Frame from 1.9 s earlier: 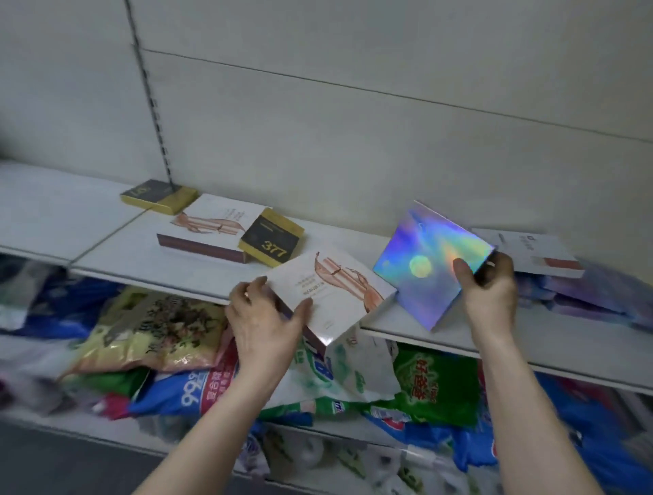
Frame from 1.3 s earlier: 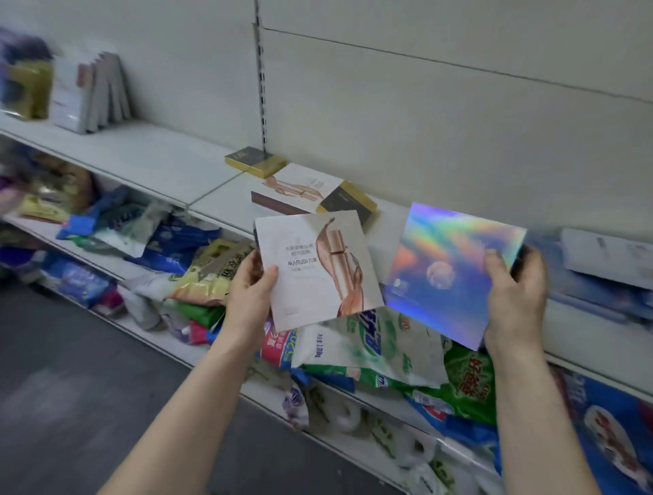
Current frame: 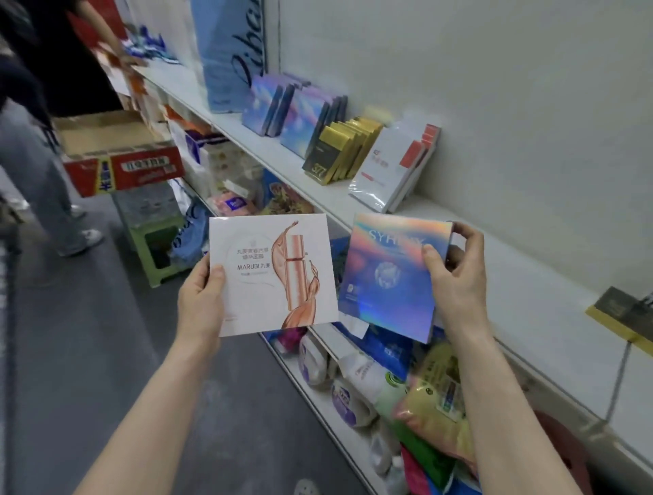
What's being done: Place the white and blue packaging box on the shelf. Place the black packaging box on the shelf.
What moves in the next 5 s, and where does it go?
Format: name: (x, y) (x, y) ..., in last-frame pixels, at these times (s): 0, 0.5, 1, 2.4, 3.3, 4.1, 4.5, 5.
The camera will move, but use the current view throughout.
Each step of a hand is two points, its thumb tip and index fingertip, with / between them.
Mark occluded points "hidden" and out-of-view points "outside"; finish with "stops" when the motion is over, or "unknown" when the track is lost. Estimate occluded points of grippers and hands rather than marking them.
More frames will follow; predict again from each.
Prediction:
white Marubi box with rose-gold bottle picture: (273, 272) (233, 200) (208, 162) (394, 182) (482, 204) (480, 197) stops
holographic blue Syrinx box: (393, 276) (311, 181) (284, 121) (292, 123) stops
black and gold 377 box: (624, 316) (624, 316) (624, 316) (624, 316) (624, 316) (624, 316) (624, 316) (646, 336)
left hand: (218, 265)/(226, 251) (188, 185)/(197, 175) (167, 136)/(175, 133) (360, 152)/(372, 121) (393, 188)/(419, 142) (418, 261)/(438, 251) (577, 333)/(607, 317) outside
right hand: (426, 245)/(445, 226) (322, 148)/(337, 136) (290, 105)/(298, 87) (426, 154)/(431, 147) (524, 194)/(528, 169) (489, 339)/(519, 337) outside outside

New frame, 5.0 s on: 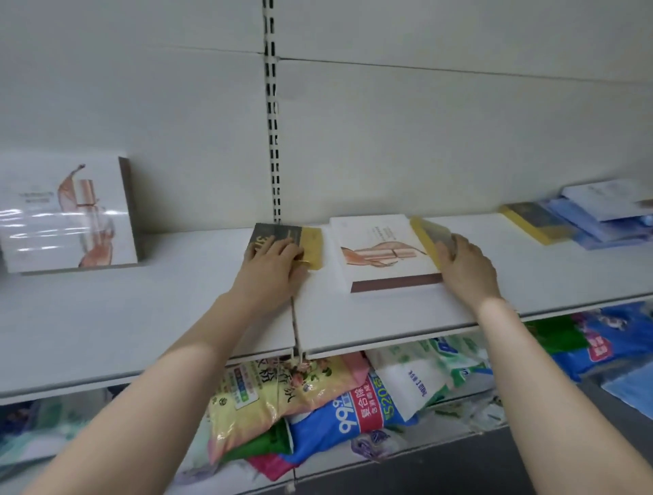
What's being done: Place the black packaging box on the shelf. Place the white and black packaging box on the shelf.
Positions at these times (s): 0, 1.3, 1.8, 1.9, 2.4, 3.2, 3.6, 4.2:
black and gold 377 box: (287, 245) (209, 296) outside outside outside outside outside outside
black and gold 377 box: (434, 240) (327, 257) (37, 361) outside outside outside outside outside
left hand: (304, 263)/(300, 255) (182, 291)/(163, 277) outside outside outside outside outside outside
right hand: (442, 244)/(451, 241) (340, 246)/(357, 241) (70, 358)/(73, 317) outside outside outside outside outside

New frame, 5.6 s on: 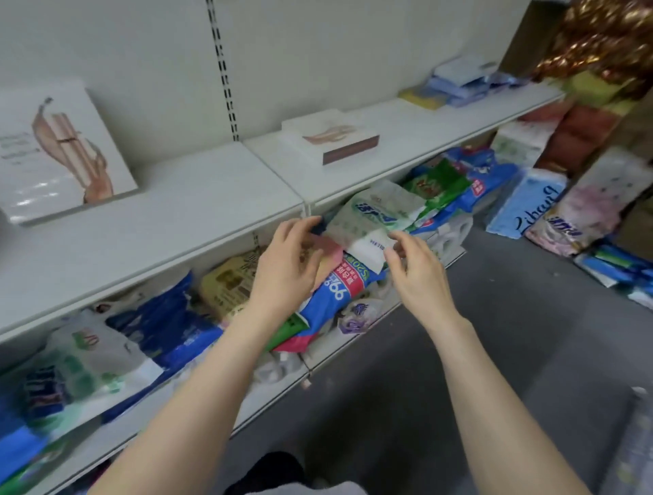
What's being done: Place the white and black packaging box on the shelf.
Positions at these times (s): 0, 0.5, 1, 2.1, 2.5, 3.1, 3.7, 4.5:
white Marubi box with rose-gold bottle picture: (330, 136) (342, 122) (388, 117) (373, 137) (294, 223) (29, 487) outside outside
black and gold 377 box: (423, 97) (423, 97) (433, 85) (414, 112) (357, 160) (151, 296) outside outside
left hand: (318, 253)/(320, 219) (346, 138)/(325, 140) (395, 124)/(351, 121) (371, 131)/(357, 130) (296, 235)/(278, 233) outside unknown
right hand: (388, 250)/(389, 235) (437, 147)/(437, 137) (440, 103)/(441, 97) (426, 102)/(431, 94) (372, 139)/(374, 129) (149, 263)/(146, 240) outside outside

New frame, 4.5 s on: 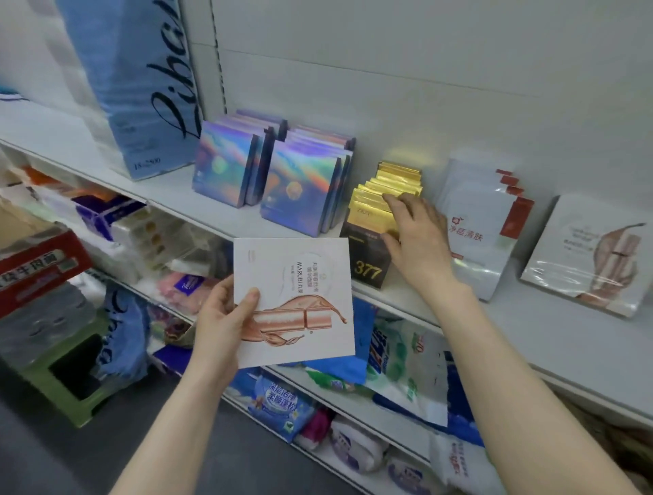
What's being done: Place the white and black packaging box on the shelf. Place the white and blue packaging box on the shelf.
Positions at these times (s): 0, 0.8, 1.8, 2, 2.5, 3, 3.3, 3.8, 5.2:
white Marubi box with rose-gold bottle picture: (294, 300) (649, 325) (573, 264) (586, 263) stops
left hand: (254, 293)/(248, 277) (512, 287)/(517, 243) (496, 278)/(512, 225) (515, 275)/(522, 237) (632, 424)/(634, 394) outside outside outside outside
right hand: (387, 231)/(390, 195) outside (585, 255)/(601, 212) (632, 277)/(644, 240) outside outside unknown

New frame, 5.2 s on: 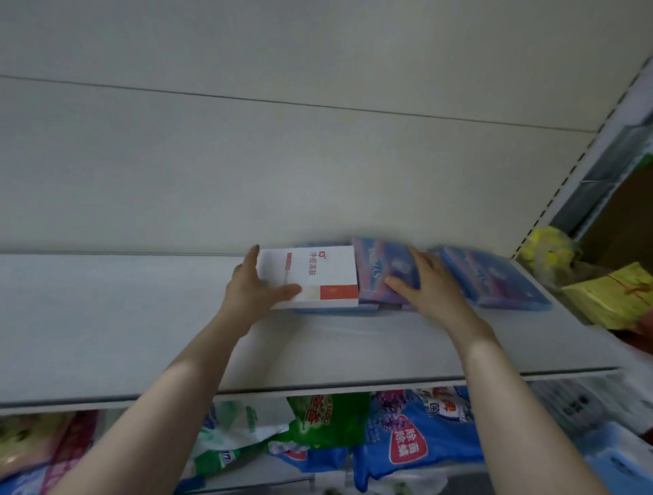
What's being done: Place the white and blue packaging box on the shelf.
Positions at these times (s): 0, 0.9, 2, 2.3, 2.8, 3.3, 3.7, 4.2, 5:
white box with red corner: (308, 276) (292, 322) outside outside outside hidden hidden hidden hidden
holographic blue Syrinx box: (388, 270) (407, 308) outside outside outside outside hidden outside outside
left hand: (299, 287)/(255, 246) (278, 328)/(246, 285) outside outside unknown
right hand: (388, 282)/(408, 252) (386, 292)/(423, 275) outside outside outside outside unknown

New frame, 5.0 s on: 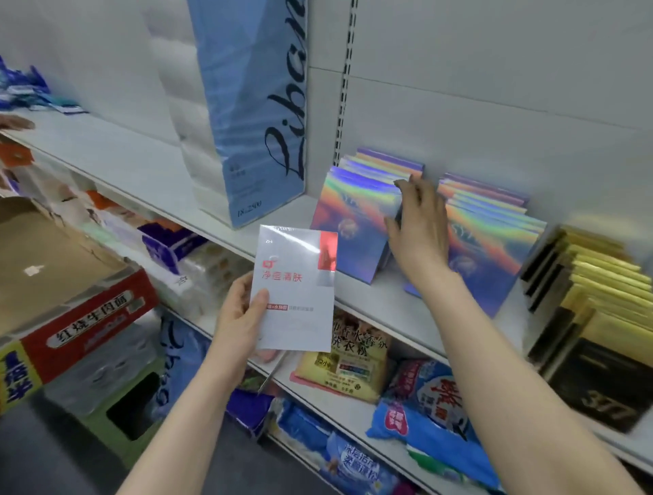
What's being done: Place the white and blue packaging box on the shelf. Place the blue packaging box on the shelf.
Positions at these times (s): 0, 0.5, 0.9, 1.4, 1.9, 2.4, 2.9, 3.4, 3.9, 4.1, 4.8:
white box with red corner: (294, 289) (463, 381) outside outside outside outside outside hidden hidden hidden hidden
left hand: (267, 290)/(263, 275) (418, 359)/(426, 331) (637, 411)/outside (613, 404)/outside (624, 401)/outside outside outside unknown
right hand: (391, 220)/(400, 187) (519, 347)/(520, 332) outside outside outside outside outside unknown

